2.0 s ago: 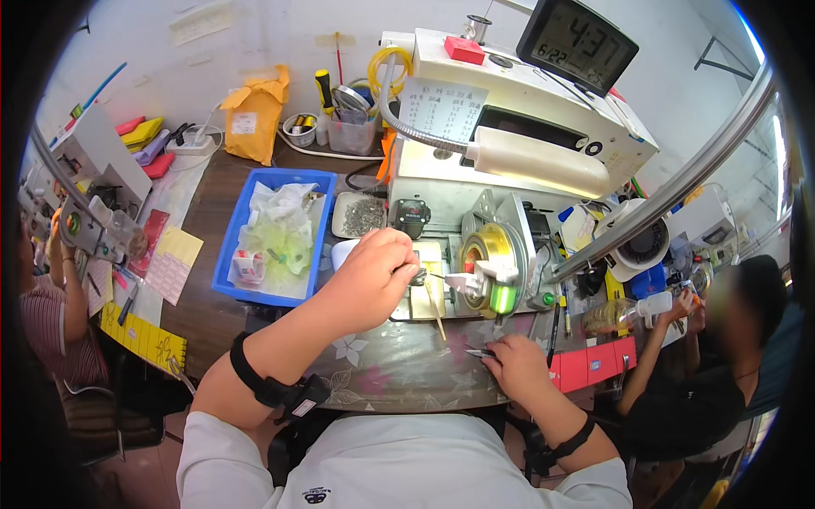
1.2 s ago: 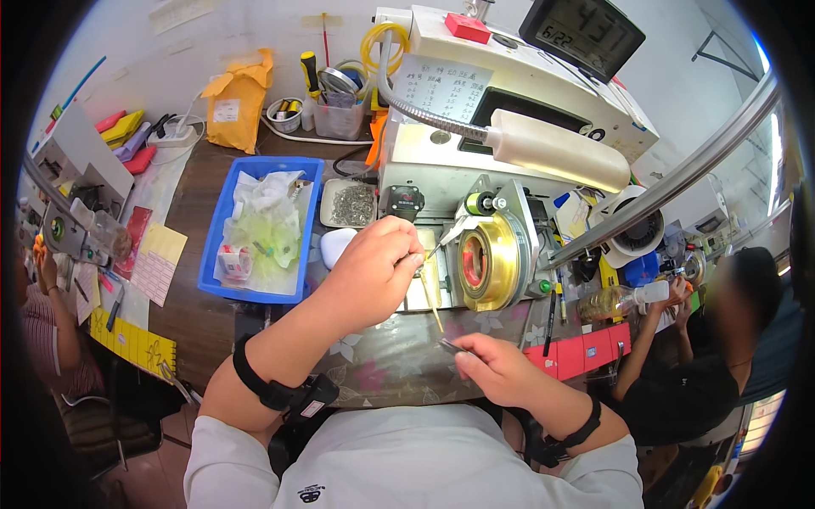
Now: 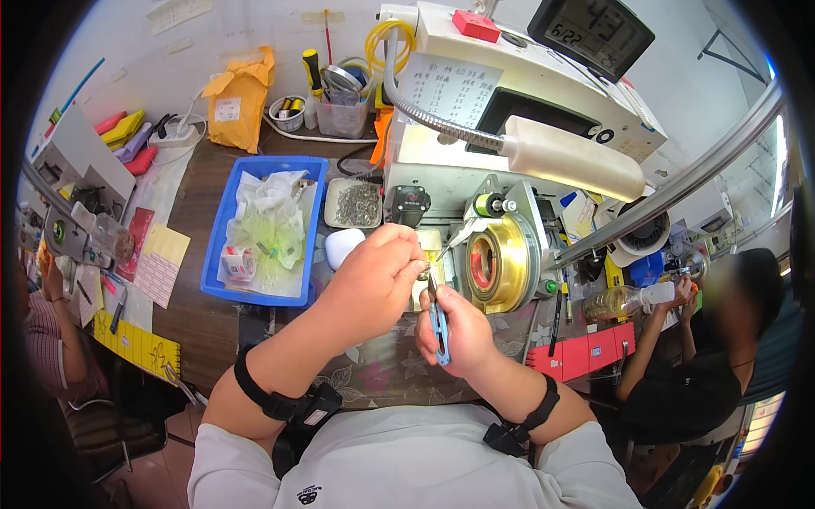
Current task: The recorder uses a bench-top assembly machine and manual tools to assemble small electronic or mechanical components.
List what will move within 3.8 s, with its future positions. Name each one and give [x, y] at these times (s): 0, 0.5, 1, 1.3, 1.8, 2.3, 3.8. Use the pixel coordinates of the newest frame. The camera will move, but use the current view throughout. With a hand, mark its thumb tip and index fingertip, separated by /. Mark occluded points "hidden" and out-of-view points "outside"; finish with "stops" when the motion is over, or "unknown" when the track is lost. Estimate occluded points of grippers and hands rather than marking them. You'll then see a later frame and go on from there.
blue thread snips: [438, 322] [475, 346] [493, 343] stops
small white glue bottle: [657, 294] [657, 294] [657, 294] [657, 294] [657, 294] [657, 294] [639, 320]
thin line with tiny metal part: hidden hidden hidden hidden hidden [430, 259] [465, 312]
left hand: [418, 269]/[417, 264] [267, 211]/[266, 214] [334, 283]/[328, 272] [381, 295]/[371, 285] [364, 297]/[361, 292] [423, 267]/[420, 261] [456, 323]/[457, 318]
right hand: [443, 288]/[420, 304] [473, 357]/[479, 334] [424, 330]/[418, 324] [435, 263]/[426, 263] [431, 265]/[426, 263] [435, 260]/[428, 259] [648, 315]/[645, 295]

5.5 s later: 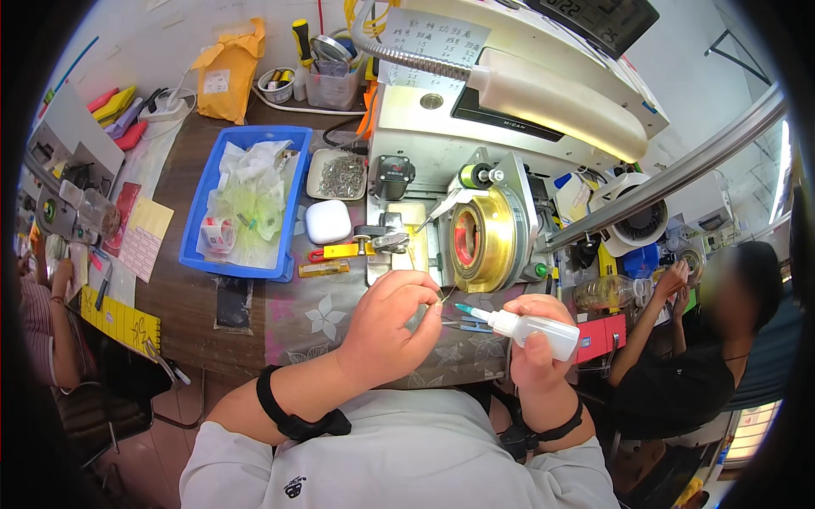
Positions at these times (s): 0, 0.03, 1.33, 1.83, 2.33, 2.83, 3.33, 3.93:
small white glue bottle: [532, 332] [533, 332] [652, 286] stops
black pen with white label: [546, 311] [546, 311] [546, 311] [538, 342] [597, 337] [543, 322] [521, 298] [515, 289]
thin line with tiny metal part: [446, 296] [446, 296] [430, 293] [429, 292] [433, 292] [437, 292] stops
left hand: [435, 310]/[435, 304] [435, 310]/[435, 304] [420, 303]/[420, 298] [420, 301]/[420, 295] [422, 297]/[423, 289] [426, 295]/[425, 287] [432, 304]/[432, 296] [431, 307]/[432, 299]
right hand: [528, 334]/[525, 307] [529, 334]/[526, 307] [575, 308]/[584, 303] [546, 336]/[542, 332] [589, 333]/[580, 329] [508, 329]/[505, 318] [485, 305]/[493, 290] [476, 297]/[480, 285]

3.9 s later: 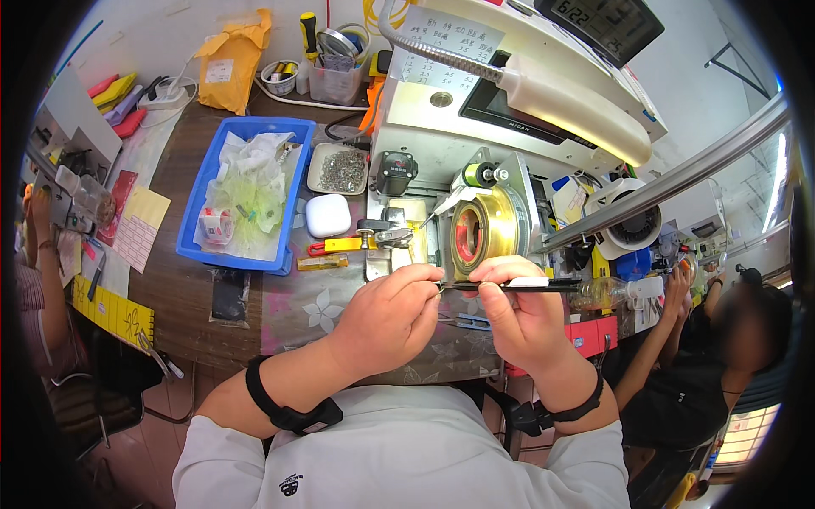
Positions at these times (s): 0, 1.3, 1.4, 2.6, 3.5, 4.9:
black pen with white label: [516, 285] [544, 309] stops
thin line with tiny metal part: [442, 286] [435, 294] [433, 295] hidden [474, 336] hidden
left hand: [431, 302]/[433, 294] [423, 305]/[426, 297] [424, 305]/[427, 297] [441, 299]/[448, 285] [459, 347]/[468, 333] [450, 342]/[461, 337]
right hand: [476, 293]/[482, 281] [551, 316]/[548, 301] [555, 313]/[552, 298] [488, 331]/[490, 327] [476, 343]/[482, 339] [571, 250]/[564, 255]

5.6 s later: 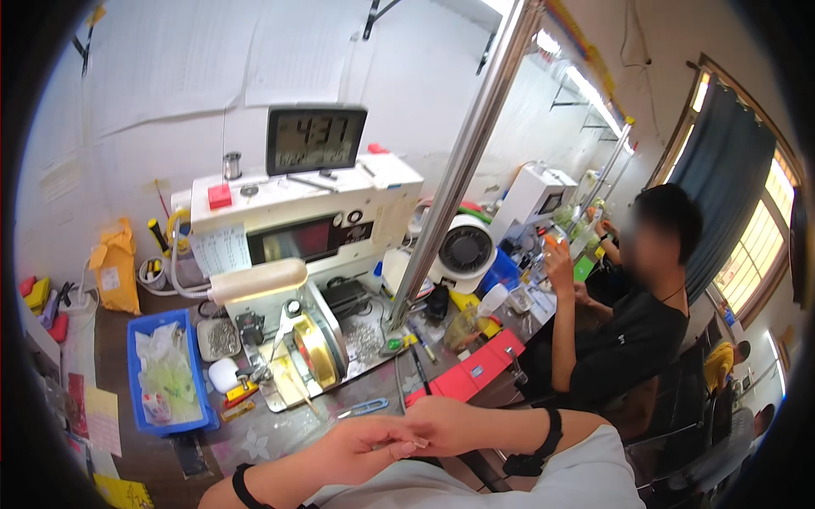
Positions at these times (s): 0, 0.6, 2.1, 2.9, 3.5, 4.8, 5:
thin line with tiny metal part: hidden hidden [362, 425] [318, 415] [388, 463] hidden hidden
left hand: [408, 449]/[413, 447] [375, 454]/[380, 447] [348, 436]/[352, 427] [312, 424]/[309, 421] [383, 471]/[383, 465] [402, 472]/[398, 464] [404, 472]/[400, 464]
right hand: [406, 448]/[407, 440] [554, 39]/[543, 63] [369, 431]/[371, 427] [443, 411]/[444, 403] [402, 470]/[397, 465] [511, 365]/[512, 362] [511, 366]/[512, 364]

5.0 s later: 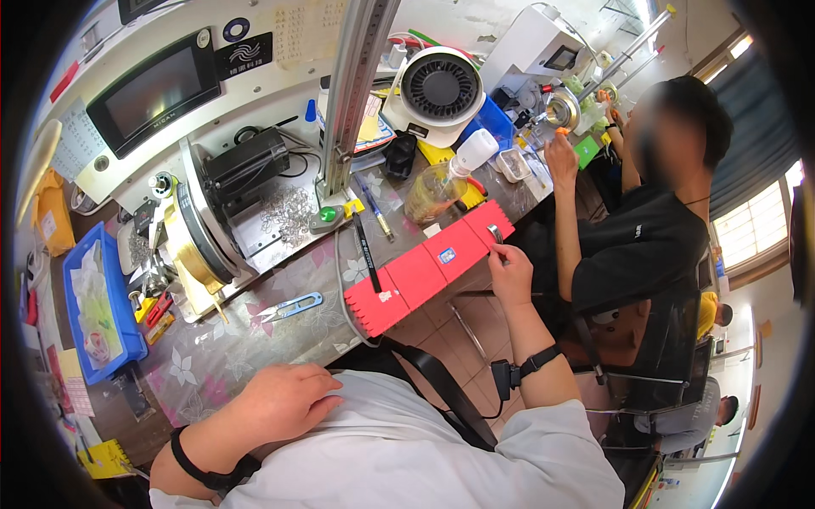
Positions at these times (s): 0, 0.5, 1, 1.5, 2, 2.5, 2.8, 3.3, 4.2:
thin line with tiny metal part: hidden hidden hidden hidden [246, 347] [231, 334] [258, 310] hidden hidden
left hand: [338, 405]/[334, 392] [329, 401]/[326, 387] [290, 395]/[288, 379] [269, 396]/[270, 380] [242, 350]/[247, 346] [227, 351]/[222, 346] [236, 334]/[233, 321] [175, 271]/[165, 263] [186, 300]/[186, 293]
right hand: [494, 251]/[495, 247] [527, 239]/[529, 234] [320, 270]/[317, 256] [308, 261]/[306, 255] [250, 352]/[250, 342] [242, 338]/[241, 331] [270, 306]/[269, 306] [268, 322]/[267, 321] [246, 337]/[247, 333]

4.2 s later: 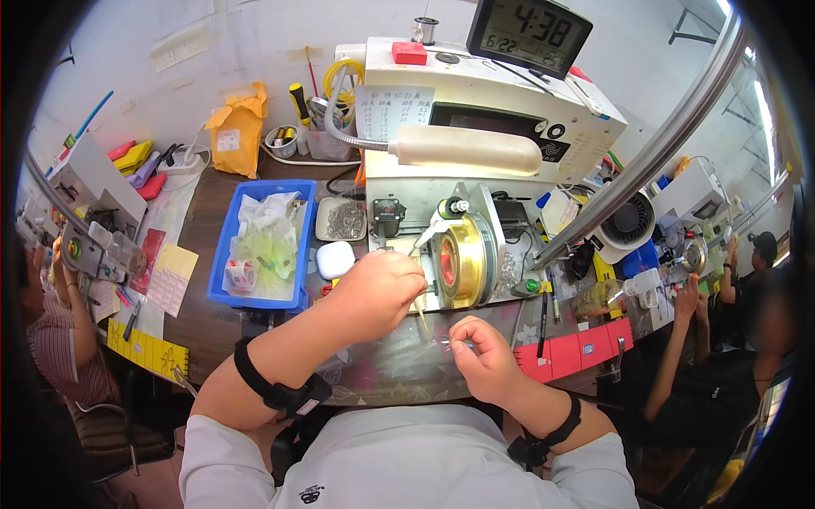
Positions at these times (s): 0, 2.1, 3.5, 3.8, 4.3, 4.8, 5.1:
left hand: [412, 297]/[418, 293] [409, 355]/[388, 353] unknown
right hand: [451, 348]/[452, 345] [502, 388]/[501, 387] [587, 367]/[591, 367] [573, 387]/[578, 391] [501, 403]/[511, 401] [494, 402]/[503, 397] [490, 401]/[501, 396]

